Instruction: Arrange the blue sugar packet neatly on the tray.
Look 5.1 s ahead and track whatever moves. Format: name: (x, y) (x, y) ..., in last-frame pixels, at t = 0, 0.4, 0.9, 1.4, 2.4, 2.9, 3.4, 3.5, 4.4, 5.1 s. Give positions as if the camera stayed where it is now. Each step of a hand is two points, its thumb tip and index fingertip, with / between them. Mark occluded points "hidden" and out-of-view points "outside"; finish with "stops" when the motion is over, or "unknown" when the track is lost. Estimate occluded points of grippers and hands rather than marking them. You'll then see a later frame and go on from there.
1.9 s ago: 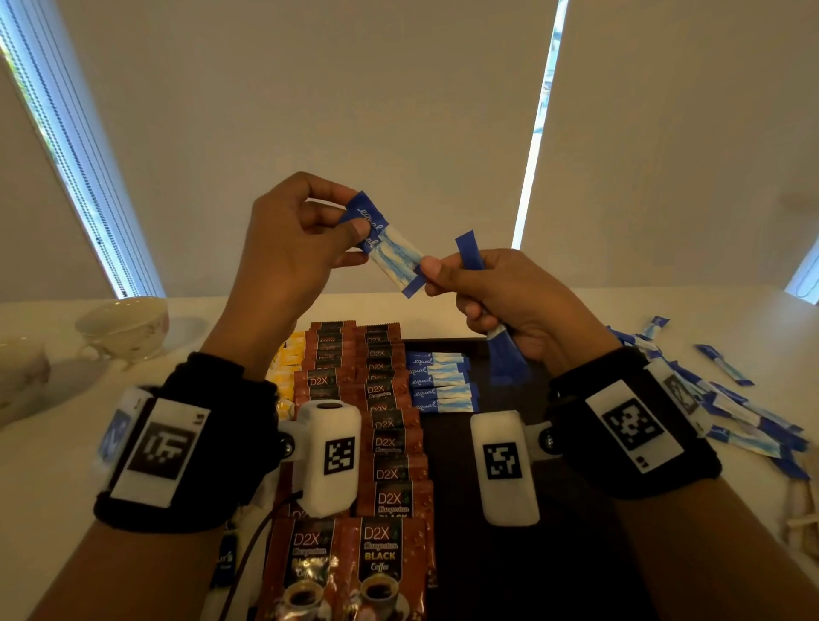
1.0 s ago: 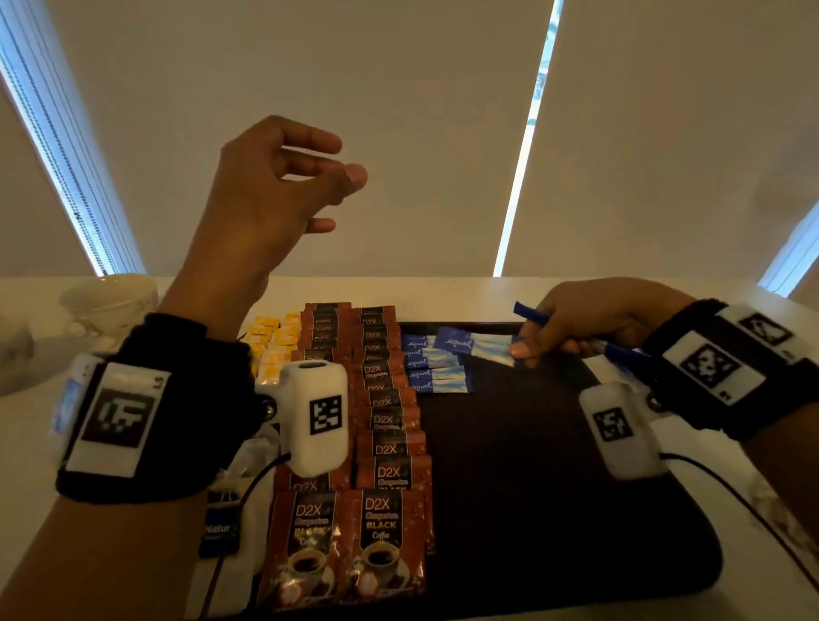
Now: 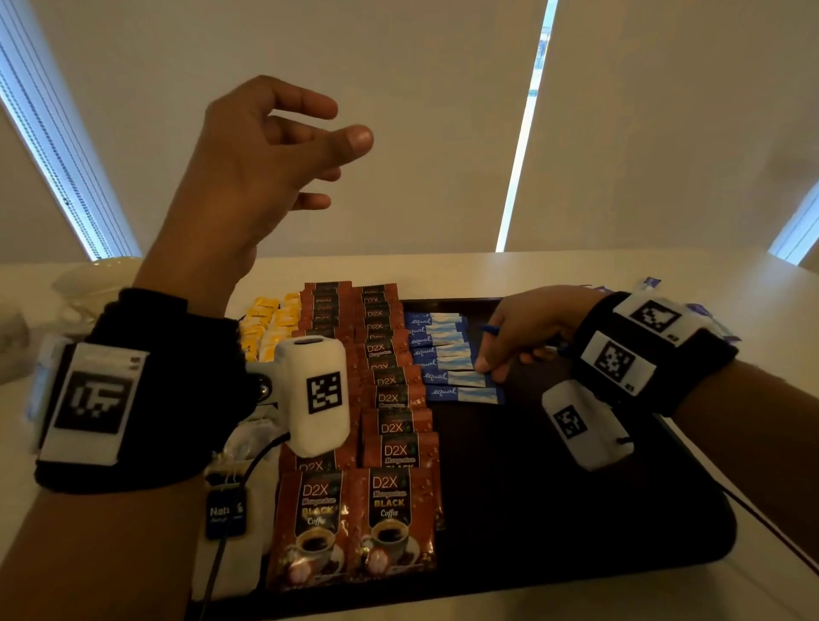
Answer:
blue sugar packet: hidden hidden hidden hidden hidden (485, 261) (444, 256) (453, 254) (390, 194) (385, 210)
blue sugar packet: hidden hidden hidden hidden hidden hidden hidden hidden (530, 287) (549, 283)
left hand: (377, 117)/(339, 96) (379, 128)/(347, 105) (380, 124)/(349, 102) (381, 129)/(349, 107) (383, 133)/(354, 115) (398, 163)/(392, 157) (438, 220)/(428, 199) (441, 229)/(439, 194) (392, 186)/(395, 184) (381, 214)/(384, 177)
right hand: (476, 366)/(487, 366) (471, 377)/(484, 361) (461, 363)/(471, 339) (467, 400)/(463, 383) (467, 332)/(448, 319) (429, 193)/(408, 228) (444, 146)/(404, 242) (447, 149)/(428, 245) (446, 185)/(418, 243) (464, 223)/(454, 213)

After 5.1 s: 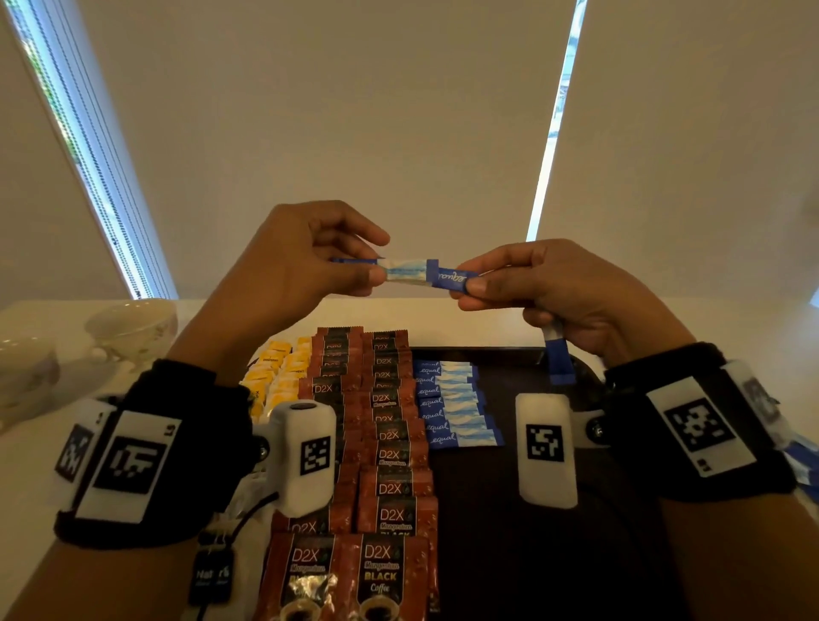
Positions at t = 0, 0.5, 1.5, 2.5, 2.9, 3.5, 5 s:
blue sugar packet: (390, 269) (386, 275) (405, 283) (414, 268) (486, 421) (475, 476) (468, 481)
blue sugar packet: (438, 278) (444, 264) (415, 265) (423, 243) (481, 396) (471, 456) (469, 457)
blue sugar packet: (555, 346) (549, 335) (543, 356) (549, 344) (656, 424) hidden (530, 400)
left hand: (386, 272)/(390, 238) (389, 271)/(393, 261) (406, 267)/(409, 246) (405, 246)/(396, 234) (337, 152)/(333, 163) (334, 145)/(335, 160) (339, 184)/(345, 195)
right hand: (469, 282)/(458, 272) (482, 246)/(474, 249) (443, 284)/(438, 293) (455, 260)/(465, 271) (521, 395)/(532, 407) (509, 459)/(522, 459) (462, 295)/(457, 316)

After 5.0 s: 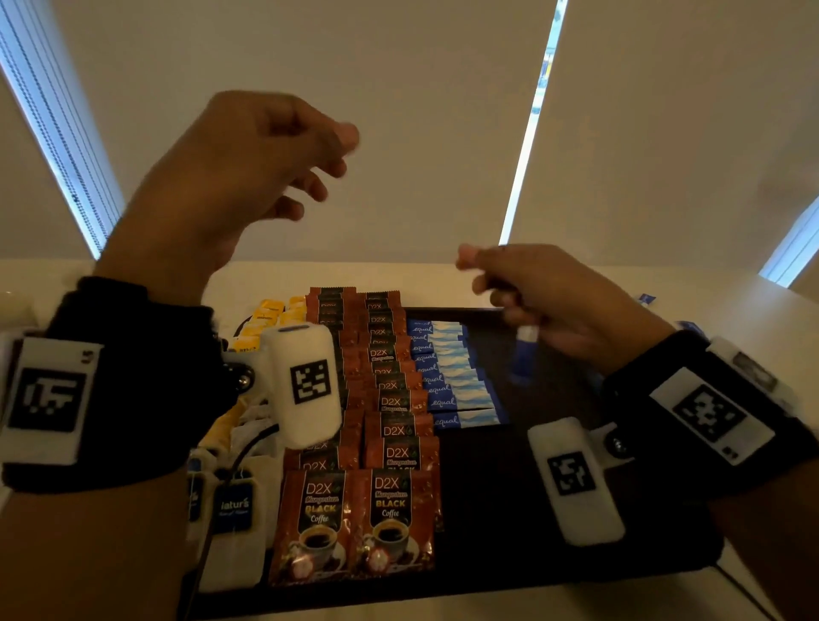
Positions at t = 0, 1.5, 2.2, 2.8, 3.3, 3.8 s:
blue sugar packet: (525, 346) (457, 249) (462, 259) (470, 262) (501, 425) (473, 435)
left hand: (355, 126)/(357, 140) (468, 200)/(442, 179) (437, 234)/(427, 243) (459, 245)/(451, 248) (312, 87)/(324, 92) (235, 104)/(261, 85)
right hand: (464, 247)/(457, 270) (448, 254)/(438, 262) (498, 263)/(489, 267) (493, 300)/(482, 303) (540, 418)/(546, 436) (497, 429)/(518, 441)

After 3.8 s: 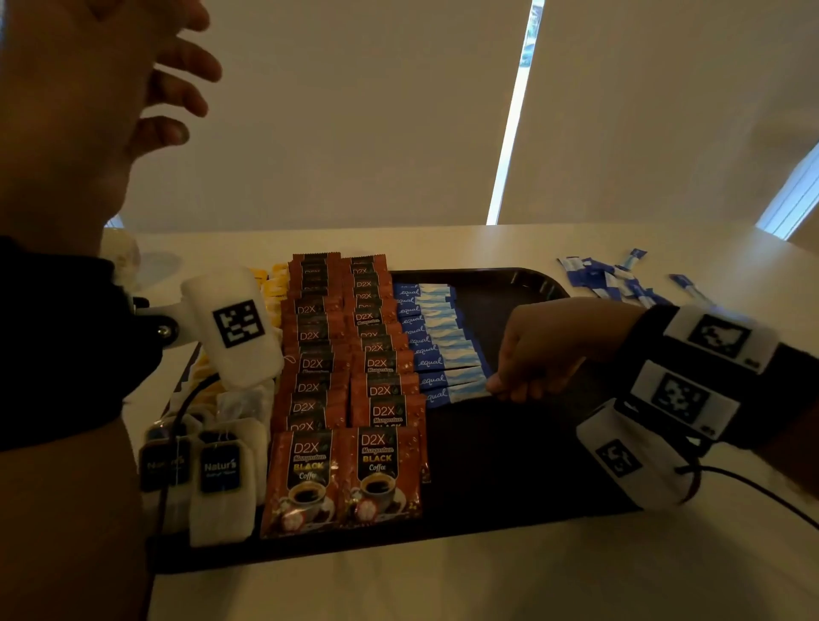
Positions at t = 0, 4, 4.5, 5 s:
bunch of blue sugar packets: (612, 282) (733, 218) (670, 308) (653, 313)
right hand: (482, 385)/(504, 396) (646, 245)/(647, 262) (613, 319)/(636, 302) (586, 325)/(624, 317)

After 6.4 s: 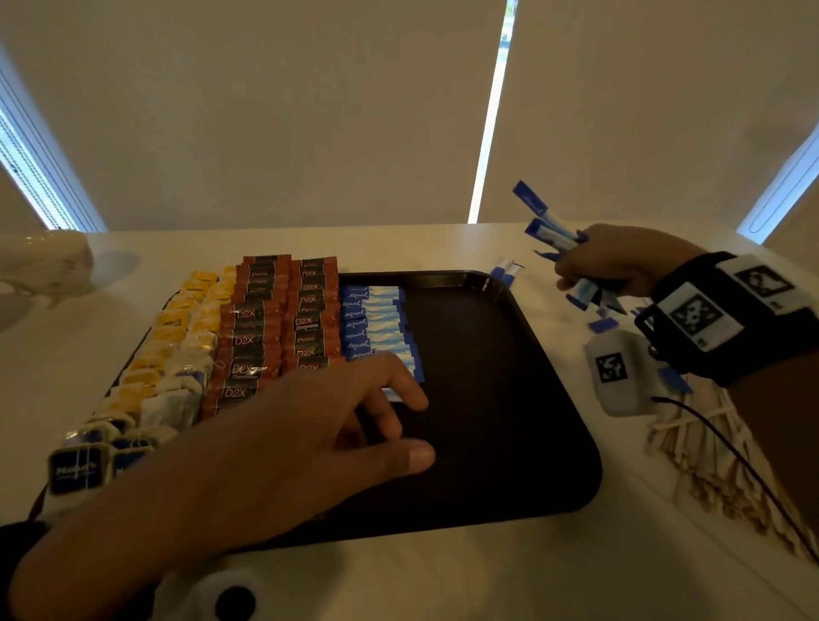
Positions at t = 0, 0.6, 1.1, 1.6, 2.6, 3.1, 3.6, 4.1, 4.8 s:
bunch of blue sugar packets: (567, 250) (448, 241) (455, 250) (486, 236) (477, 236) stops
blue sugar packet: (540, 211) (415, 182) (409, 179) (367, 231) (382, 419) (393, 407) (427, 415) (421, 424) (401, 429)
left hand: (433, 459)/(444, 408) (448, 171)/(433, 138) (413, 158)/(410, 160) (373, 203)/(392, 228) (405, 412)/(412, 411) (396, 406)/(446, 360) (410, 382)/(424, 393) (388, 402)/(408, 385) (390, 399)/(387, 393)
right hand: (557, 275)/(562, 274) (429, 270)/(426, 259) (433, 275)/(429, 261) (464, 257)/(462, 243) (467, 260)/(454, 250) (466, 261)/(453, 251) (467, 255)/(454, 243) (460, 254)/(450, 244) (459, 260)/(448, 246)

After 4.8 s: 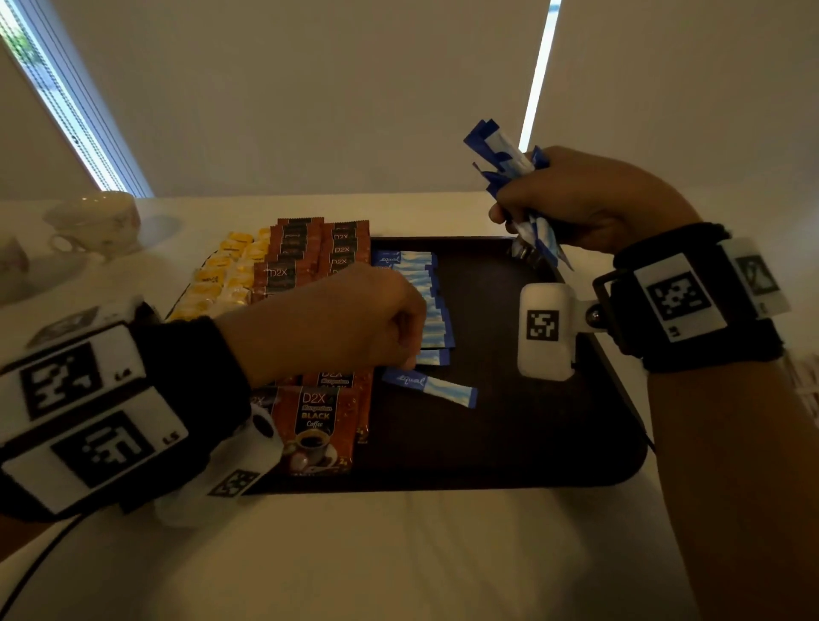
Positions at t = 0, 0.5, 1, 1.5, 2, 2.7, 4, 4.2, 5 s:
bunch of blue sugar packets: (516, 188) (512, 190) (502, 199) (486, 184) (519, 171) (523, 168) (517, 172) (512, 174) (507, 178)
blue sugar packet: (431, 387) (436, 376) (440, 367) (413, 369) stops
blue sugar packet: hidden hidden hidden (464, 252) (447, 253) (419, 319) (425, 392) (427, 392) (437, 387)
right hand: (500, 215)/(488, 199) (495, 216)/(486, 200) (490, 223)/(476, 207) (465, 217)/(447, 196) (471, 197)/(467, 164) (491, 194)/(481, 165) (488, 201)/(474, 170) (486, 203)/(472, 172) (482, 206)/(468, 174)

